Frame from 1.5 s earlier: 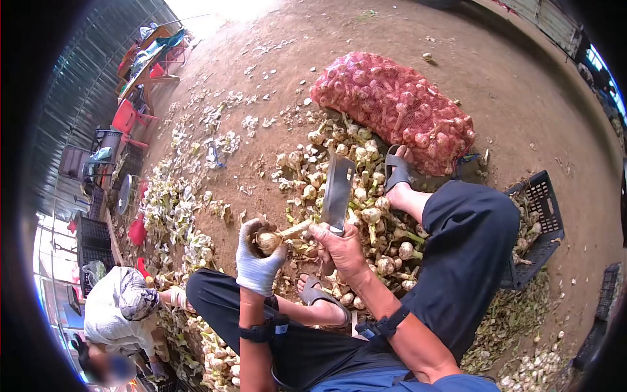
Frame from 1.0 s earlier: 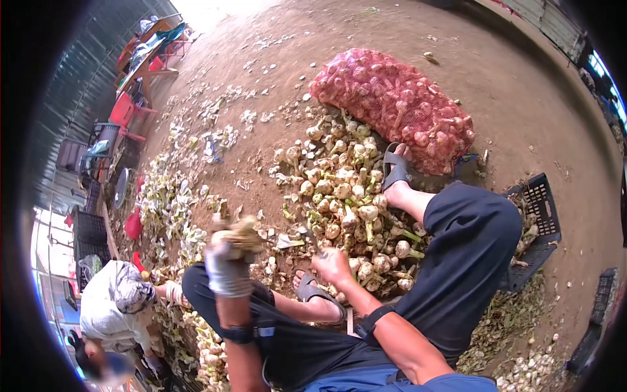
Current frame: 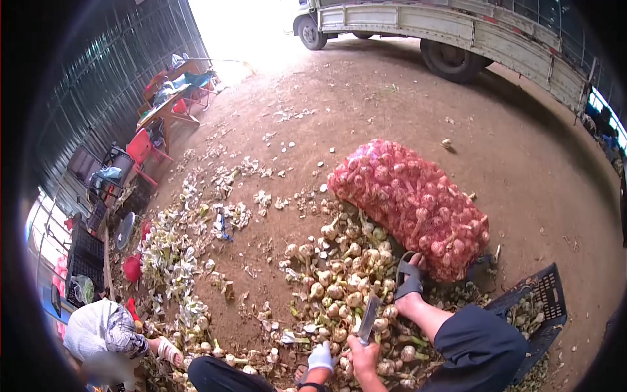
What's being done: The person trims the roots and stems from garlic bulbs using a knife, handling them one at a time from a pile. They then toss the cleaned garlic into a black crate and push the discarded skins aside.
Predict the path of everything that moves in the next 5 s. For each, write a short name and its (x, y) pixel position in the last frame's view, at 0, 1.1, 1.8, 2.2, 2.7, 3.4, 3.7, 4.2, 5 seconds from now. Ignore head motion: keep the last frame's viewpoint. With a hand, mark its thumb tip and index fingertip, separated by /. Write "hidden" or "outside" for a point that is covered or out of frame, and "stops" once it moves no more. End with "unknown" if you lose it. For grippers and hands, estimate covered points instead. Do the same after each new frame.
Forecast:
steel cleaver knife: (368, 319) (367, 322) (304, 373) (326, 344) (306, 377) (355, 336) (347, 343) (353, 329) (378, 324)
garlic bulb: hidden (331, 347) (303, 351) (289, 356) (303, 356) (304, 365) (289, 353) (182, 384) hidden
left hand: (338, 358)/(327, 345) (337, 361)/(325, 337) (316, 366)/(313, 350) (305, 365)/(293, 344) (319, 370)/(302, 344) (322, 375)/(301, 347) (305, 360)/(288, 340) (176, 389)/(177, 372) (329, 340)/(313, 327)
right hand: (349, 338)/(351, 342) (348, 346)/(345, 347) (333, 373)/(333, 368) (343, 356)/(351, 356) (328, 373)/(336, 370) (330, 360)/(328, 360) (334, 363)/(339, 368) (344, 350)/(345, 357) (358, 338)/(357, 345)

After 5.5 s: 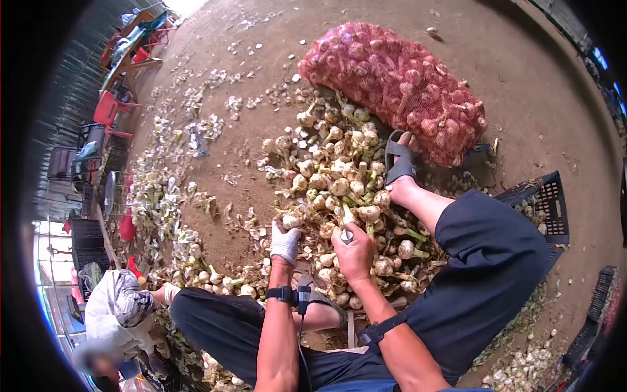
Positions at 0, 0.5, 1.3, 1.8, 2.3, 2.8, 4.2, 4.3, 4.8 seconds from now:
steel cleaver knife: (347, 221) (275, 282) (323, 224) (313, 238) (317, 248) (431, 185) (279, 286) (282, 280) (320, 224)
garlic bulb: (291, 220) (276, 254) (264, 269) (251, 270) (153, 314) hidden hidden hidden hidden
garlic bulb: hidden hidden hidden hidden hidden (331, 235) (284, 252) (285, 249) (267, 255)
left hand: (297, 228)/(285, 213) (290, 265)/(278, 242) (277, 279)/(260, 244) (263, 269)/(252, 254) (154, 340)/(151, 308) (329, 249)/(330, 220) (296, 265)/(278, 226) (299, 272)/(282, 232) (290, 266)/(269, 237)
right hand: (335, 231)/(342, 235) (305, 280)/(309, 275) (307, 256)/(304, 257) (304, 263)/(312, 270) (316, 259)/(321, 263) (394, 199)/(391, 213) (319, 278)/(320, 274) (319, 274)/(321, 271) (341, 239)/(348, 235)

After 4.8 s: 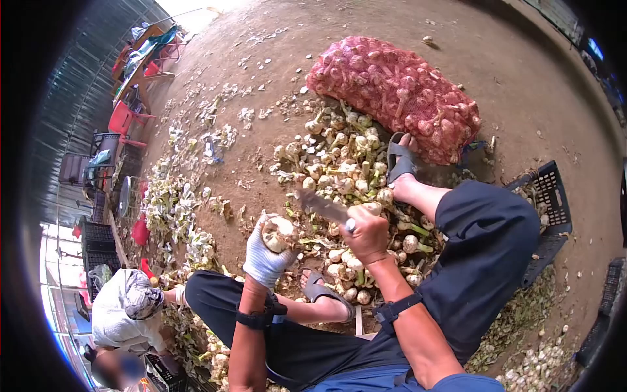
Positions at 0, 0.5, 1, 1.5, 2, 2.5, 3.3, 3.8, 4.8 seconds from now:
steel cleaver knife: (326, 208) (291, 255) (338, 218) (348, 198) (351, 191) (324, 244) (456, 167) (380, 186) (295, 261)
garlic bulb: (278, 233) (287, 229) (290, 230) (288, 232) (289, 232) (249, 244) hidden hidden hidden
garlic bulb: hidden hidden hidden hidden hidden hidden (372, 209) (333, 197) (294, 236)
left hand: (299, 243)/(281, 218) (303, 247)/(286, 215) (310, 245)/(287, 212) (308, 246)/(280, 209) (303, 239)/(284, 212) (253, 250)/(253, 229) (382, 221)/(362, 202) (337, 215)/(320, 186) (311, 254)/(293, 224)
right hand: (344, 221)/(351, 218) (320, 249)/(325, 242) (331, 225)/(336, 226) (321, 229)/(321, 233) (325, 222)/(325, 227) (321, 251)/(326, 255) (419, 177)/(415, 175) (372, 200)/(379, 203) (325, 249)/(329, 249)

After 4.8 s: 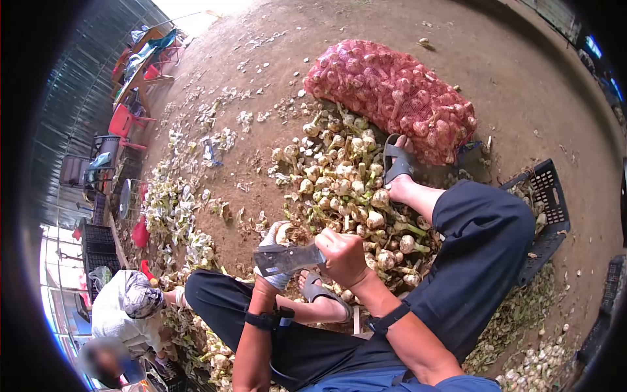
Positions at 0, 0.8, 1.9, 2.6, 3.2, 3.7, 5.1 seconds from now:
steel cleaver knife: (291, 259) (343, 194) (394, 171) (398, 173) (276, 258) (282, 266) (316, 250)
garlic bulb: (290, 235) (268, 238) hidden hidden hidden hidden hidden
garlic bulb: hidden hidden hidden (341, 242) (269, 234) (279, 242) (273, 256)
left hand: (307, 253)/(289, 223) (278, 245)/(255, 218) (303, 274)/(296, 260) (349, 244)/(332, 237) (289, 257)/(276, 234) (296, 258)/(280, 230) (273, 263)/(280, 241)
right hand: (320, 248)/(324, 247) (319, 227)/(319, 233) (366, 190)/(366, 198) (373, 193)/(372, 200) (308, 255)/(310, 246) (303, 259)/(311, 255) (315, 252)/(322, 255)

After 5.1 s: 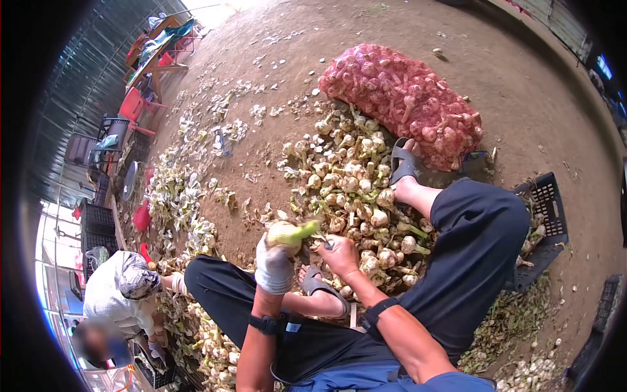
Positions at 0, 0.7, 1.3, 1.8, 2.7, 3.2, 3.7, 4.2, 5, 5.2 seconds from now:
steel cleaver knife: (321, 240) (366, 186) (370, 187) (297, 233) (328, 210) (284, 263) (340, 202) (339, 197) (386, 180) (388, 180)
garlic bulb: hidden hidden (324, 256) (289, 216) (277, 243) (282, 236) (278, 243) (271, 235) (155, 342) hidden
left hand: (284, 243)/(291, 225) (309, 262)/(299, 250) (325, 264)/(321, 257) (307, 242)/(304, 228) (291, 247)/(280, 217) (303, 252)/(271, 218) (299, 250)/(269, 221) (286, 243)/(254, 211) (148, 349)/(146, 319) (205, 294)/(194, 275)
right hand: (321, 242)/(327, 246) (347, 206)/(348, 210) (354, 204)/(354, 212) (321, 234)/(328, 230) (345, 221)/(349, 225) (308, 257)/(315, 247) (350, 218)/(355, 220) (315, 228)/(314, 233) (357, 199)/(358, 205) (365, 193)/(364, 200)

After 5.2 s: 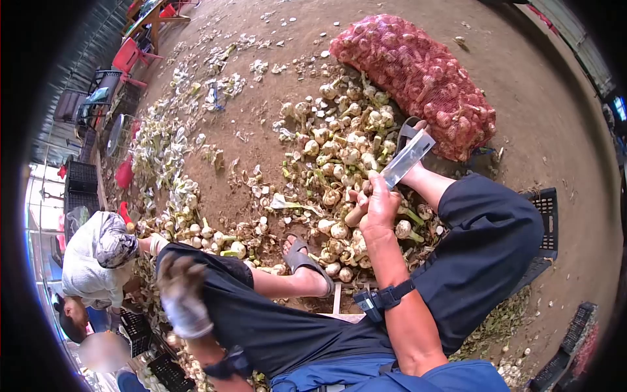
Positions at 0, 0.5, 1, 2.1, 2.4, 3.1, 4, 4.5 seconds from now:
steel cleaver knife: (405, 162) (420, 167) (386, 164) (297, 223) (301, 217) (296, 223) (332, 189) (348, 179)
garlic bulb: hidden hidden (341, 188) (300, 193) (303, 197) (294, 199) (257, 202) (144, 266)
left hand: (183, 277)/(170, 252) (349, 226)/(339, 217) (315, 187)/(319, 188) (314, 212)/(298, 175) (322, 223)/(305, 183) (316, 230)/(296, 191) (276, 206)/(260, 184) (134, 280)/(144, 237)
right hand: (376, 171)/(374, 179) (389, 175)/(389, 184) (365, 175)/(360, 194) (326, 225)/(336, 220) (335, 209)/(339, 211) (319, 225)/(330, 220) (314, 212)/(322, 219) (333, 199)/(333, 207)

